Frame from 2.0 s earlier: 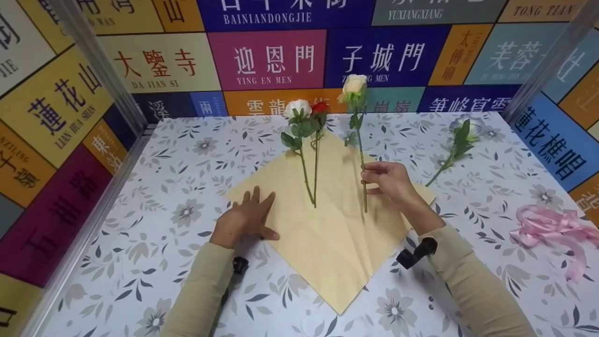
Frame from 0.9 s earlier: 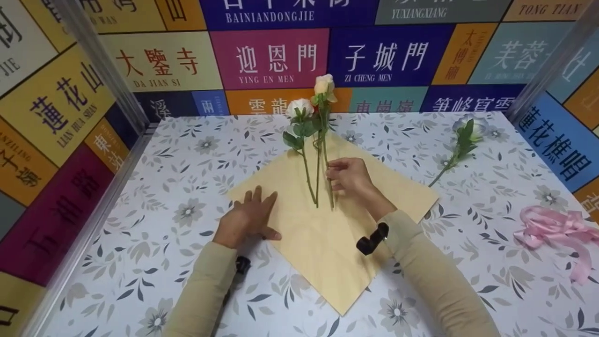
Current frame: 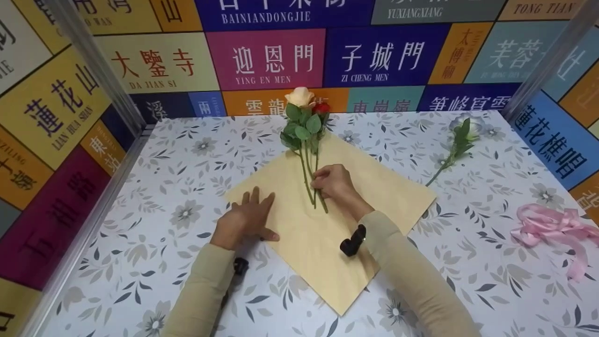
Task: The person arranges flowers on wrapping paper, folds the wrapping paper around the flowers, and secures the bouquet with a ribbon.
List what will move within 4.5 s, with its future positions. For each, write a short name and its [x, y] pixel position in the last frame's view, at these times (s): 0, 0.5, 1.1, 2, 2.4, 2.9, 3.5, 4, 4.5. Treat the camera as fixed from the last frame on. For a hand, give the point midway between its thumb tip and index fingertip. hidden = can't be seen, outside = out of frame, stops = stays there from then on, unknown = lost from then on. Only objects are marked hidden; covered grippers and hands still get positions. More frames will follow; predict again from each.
pale blue rose: [454, 154] [454, 154] [454, 154] [454, 154] [456, 156] [455, 155] [445, 148] [434, 132] [388, 123]
right hand: [317, 176] [333, 168] [375, 163] [436, 167] [443, 181] [456, 183] [448, 170] [437, 152] [396, 150]

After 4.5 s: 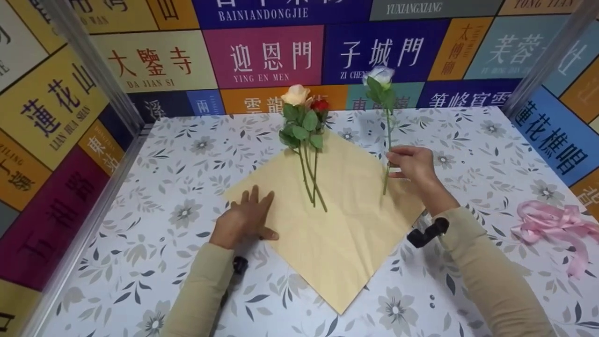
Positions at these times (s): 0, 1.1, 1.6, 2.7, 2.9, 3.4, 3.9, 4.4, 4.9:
pale blue rose: [387, 120] [326, 136] [325, 138] stops
right hand: [395, 147] [335, 157] [332, 164] [330, 166] [330, 166] [339, 171] [343, 184] [355, 212] [362, 252]

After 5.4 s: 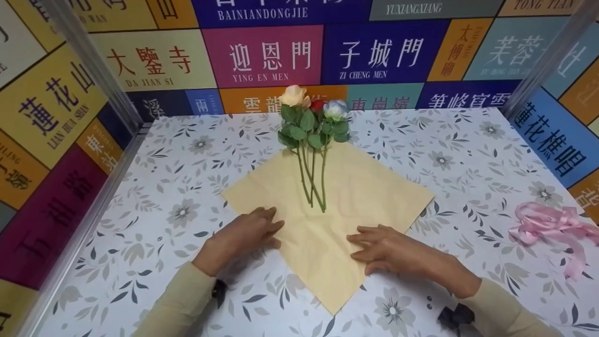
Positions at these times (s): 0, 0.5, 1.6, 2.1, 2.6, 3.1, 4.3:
tan and green wrapping paper: [328, 213] [327, 212] [326, 187] [326, 185] stops
left hand: [287, 230] [286, 229] [276, 199] [280, 183] [304, 196] [311, 216] [273, 201]
right hand: [364, 261] [356, 260] [371, 177] [338, 205] [336, 206] [337, 208] [302, 205]

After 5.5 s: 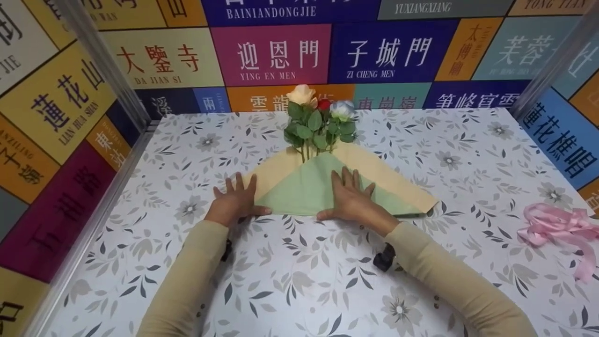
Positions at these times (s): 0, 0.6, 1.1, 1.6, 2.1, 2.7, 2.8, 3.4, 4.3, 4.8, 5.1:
tan and green wrapping paper: [330, 183] [331, 184] [331, 185] [331, 184] [330, 184] [331, 183] [332, 183] [335, 181] [343, 182] stops
right hand: [332, 188] [382, 189] [418, 193] [398, 196] [336, 207] [330, 210] [330, 210] [315, 202] [316, 210] [316, 195] [335, 183]

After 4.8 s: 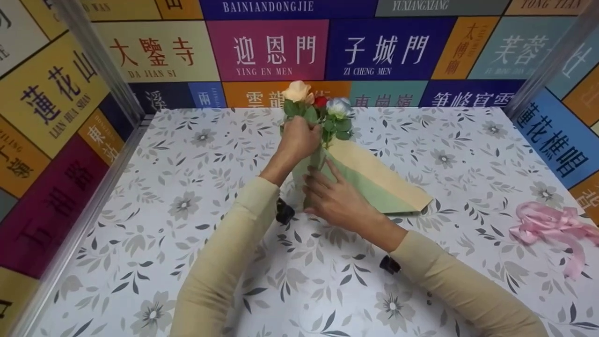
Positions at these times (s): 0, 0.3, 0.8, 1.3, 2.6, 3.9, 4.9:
left hand: [322, 129] [323, 117] [310, 170] [311, 179] [310, 192] [299, 164] [291, 149]
right hand: [311, 192] [330, 180] [336, 194] [321, 186] [315, 190] [315, 188] unknown

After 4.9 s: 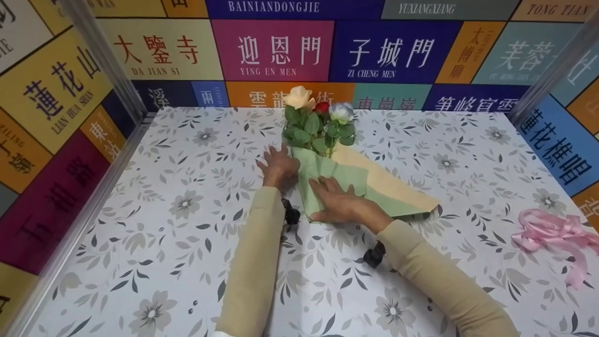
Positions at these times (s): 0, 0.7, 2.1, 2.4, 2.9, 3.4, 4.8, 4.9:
left hand: [293, 150] [289, 146] [292, 146] [290, 145] [291, 141] [297, 160] [321, 187] [329, 194]

